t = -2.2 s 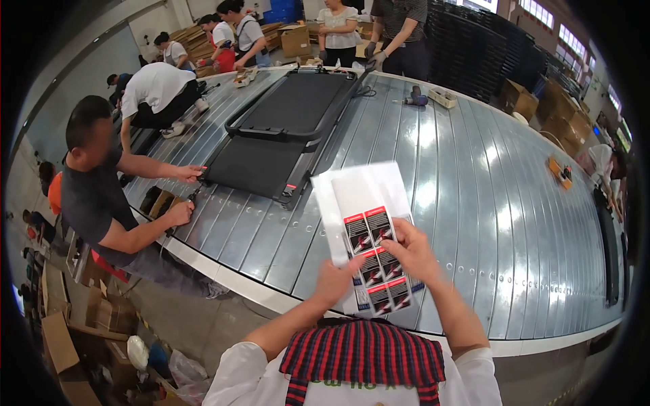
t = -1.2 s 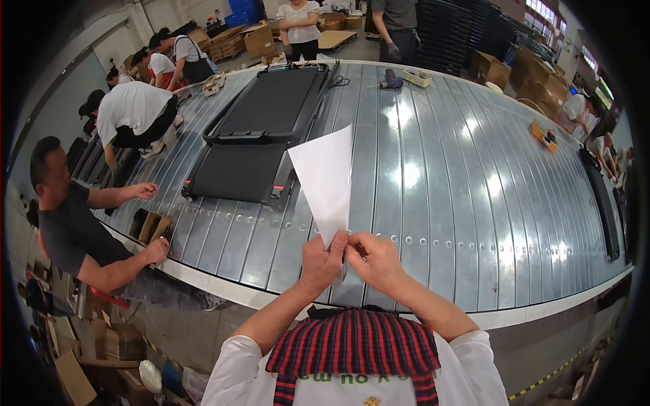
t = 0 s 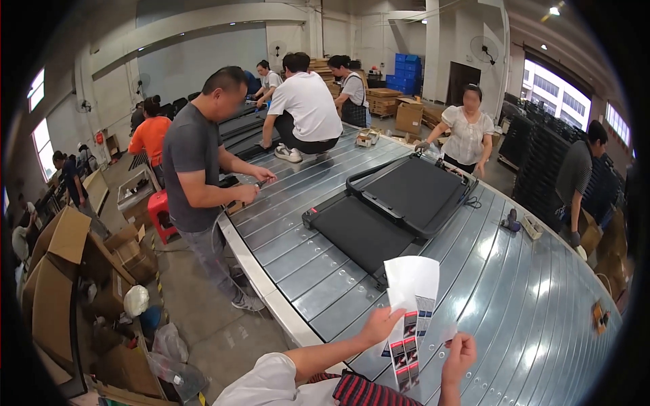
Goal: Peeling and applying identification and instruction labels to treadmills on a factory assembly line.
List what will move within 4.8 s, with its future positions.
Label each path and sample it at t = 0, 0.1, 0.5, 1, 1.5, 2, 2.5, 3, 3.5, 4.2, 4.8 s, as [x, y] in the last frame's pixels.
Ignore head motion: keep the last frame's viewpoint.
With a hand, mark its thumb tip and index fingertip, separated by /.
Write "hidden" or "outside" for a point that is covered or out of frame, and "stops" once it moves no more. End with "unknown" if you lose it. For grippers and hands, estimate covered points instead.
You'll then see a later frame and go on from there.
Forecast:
bunch of label sheets: [409, 315] [422, 326] [425, 321] [399, 319] [408, 316] [357, 318] [343, 278] [304, 286] [361, 270] [365, 275] [366, 274]
red and black warning label: hidden hidden hidden [393, 325] [425, 313] [456, 298] [417, 293] [392, 288] [407, 275] stops
left hand: [406, 313]/[403, 317] [414, 321]/[412, 323] [412, 321]/[410, 325] [386, 320]/[386, 326] [359, 324]/[366, 322] [351, 296]/[354, 293] [331, 295]/[335, 293] [317, 278]/[317, 277] [371, 269]/[372, 269] [378, 276]/[380, 275] [382, 275]/[382, 274]
right hand: [452, 337]/[449, 340] [435, 340]/[436, 341] [416, 339]/[418, 333] [378, 345]/[378, 340] [424, 343]/[442, 323] [407, 333]/[441, 304] [343, 300]/[363, 278] [398, 294]/[397, 297] [411, 276]/[411, 279] stops

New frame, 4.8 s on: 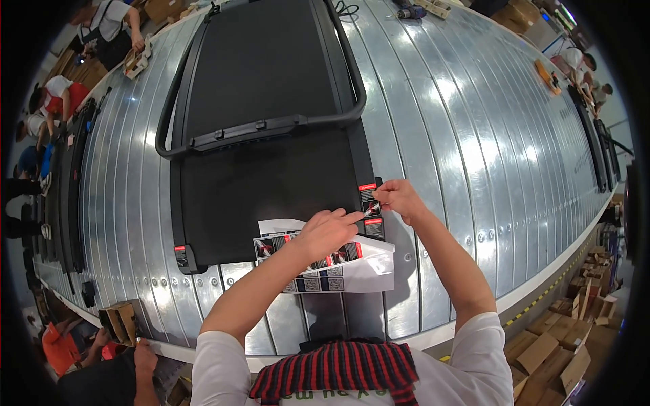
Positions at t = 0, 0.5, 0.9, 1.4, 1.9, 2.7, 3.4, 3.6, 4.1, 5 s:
bunch of label sheets: [327, 260] [328, 261] [329, 259] [326, 260] [254, 287] [144, 353] [130, 341] [137, 352] [143, 355] [134, 319]
red and black warning label: hidden hidden hidden hidden [247, 282] [146, 365] [148, 362] [150, 364] [154, 364] [139, 320]
left hand: [345, 239]/[342, 237] [346, 238]/[346, 235] [348, 237]/[348, 233] [351, 238]/[347, 232] [230, 278]/[233, 264] [132, 352]/[137, 336] [134, 351]/[132, 335] [137, 349]/[133, 334] [138, 351]/[140, 340] [124, 311]/[125, 304]
right hand: [373, 193]/[376, 196] [375, 193]/[377, 196] [376, 192]/[380, 195] [360, 190]/[382, 188] [346, 253]/[341, 230] [153, 363]/[163, 360] [154, 367]/[143, 360] [150, 367]/[140, 361] [151, 367]/[146, 358] [146, 348]/[150, 347]

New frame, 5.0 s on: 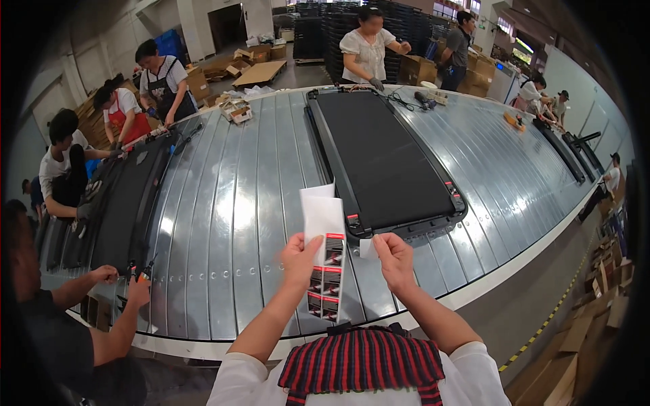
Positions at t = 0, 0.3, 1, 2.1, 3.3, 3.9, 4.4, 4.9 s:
bunch of label sheets: [324, 252] [355, 264] [380, 274] [325, 265] [327, 249] stops
blue and white QR code label: [367, 247] [341, 250] [364, 269] [344, 209] stops
left hand: [319, 238]/[316, 237] [356, 251]/[348, 244] [366, 270]/[360, 261] [331, 254]/[332, 253] [334, 239]/[337, 237] [337, 232]/[339, 231] stops
right hand: [376, 238]/[373, 245] [348, 258]/[353, 254] [376, 266]/[376, 262] [350, 211]/[350, 214] [352, 212]/[352, 214] [352, 212]/[353, 214] [353, 213]/[354, 215] [354, 209]/[354, 205]

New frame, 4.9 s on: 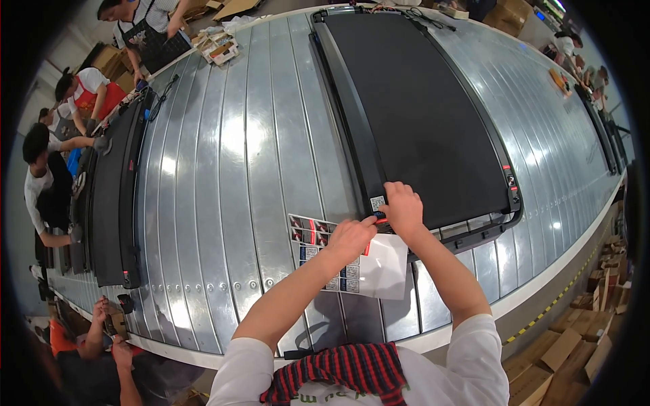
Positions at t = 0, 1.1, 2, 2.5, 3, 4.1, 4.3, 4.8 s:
bunch of label sheets: [350, 261] [284, 312] [264, 334] [323, 318] [324, 347] [250, 318] [266, 311] [252, 329]
red and black warning label: hidden [269, 318] [258, 335] [341, 331] hidden hidden hidden hidden
left hand: [363, 237]/[366, 234] [243, 315]/[245, 302] [251, 340]/[249, 323] [300, 331]/[294, 312] [329, 350]/[332, 334] [245, 329]/[248, 318] [255, 313]/[257, 301] [258, 321]/[261, 308]
right hand: [385, 203]/[386, 198] [334, 329]/[327, 326] [310, 349]/[310, 335] [356, 333]/[357, 323] [350, 353]/[352, 340] [308, 325]/[303, 324] [290, 343]/[291, 335] [256, 358]/[243, 358]

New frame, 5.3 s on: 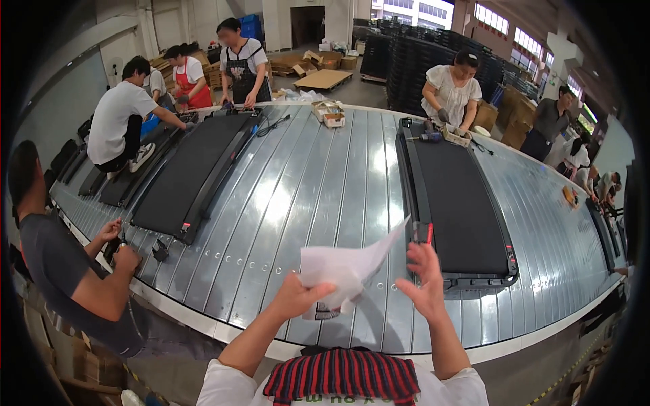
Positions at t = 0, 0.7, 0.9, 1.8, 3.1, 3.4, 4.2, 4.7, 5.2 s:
bunch of label sheets: [343, 274] [340, 311] [331, 317] [315, 327] [300, 334] [295, 336] [299, 357] [226, 378] [187, 378]
red and black warning label: [422, 233] [370, 267] [352, 279] [315, 292] [294, 306] [289, 310] [292, 332] [215, 358] [173, 360]
left hand: [331, 285]/[332, 275] [311, 323]/[311, 318] [305, 322]/[305, 317] [312, 332]/[312, 325] [281, 340]/[290, 332] [277, 345]/[284, 336] [287, 367]/[284, 363] [221, 388]/[222, 382] [186, 388]/[189, 382]
right hand: [398, 282]/[422, 245] [372, 307]/[377, 276] [358, 316]/[359, 285] [331, 325]/[322, 302] [321, 337]/[301, 312] [314, 339]/[295, 315] [315, 352]/[301, 337] [235, 378]/[220, 360] [191, 378]/[177, 363]

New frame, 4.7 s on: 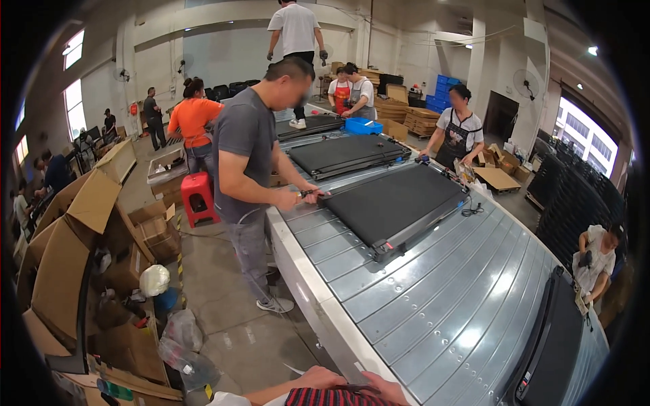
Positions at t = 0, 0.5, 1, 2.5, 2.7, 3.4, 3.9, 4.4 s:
bunch of label sheets: [353, 388] [308, 365] [340, 335] [345, 264] [356, 261] [363, 253] stops
red and black warning label: [360, 367] [310, 343] hidden [401, 266] [400, 259] [394, 254] stops
left hand: [338, 393]/[340, 388] [296, 371]/[299, 367] [323, 337]/[323, 334] [345, 260]/[348, 260] [359, 257]/[357, 257] [371, 250]/[372, 249] stops
right hand: [362, 392]/[365, 372] [316, 368]/[315, 349] [342, 341]/[348, 320] [403, 268]/[403, 272] [404, 259]/[403, 262] [398, 252]/[398, 255] stops

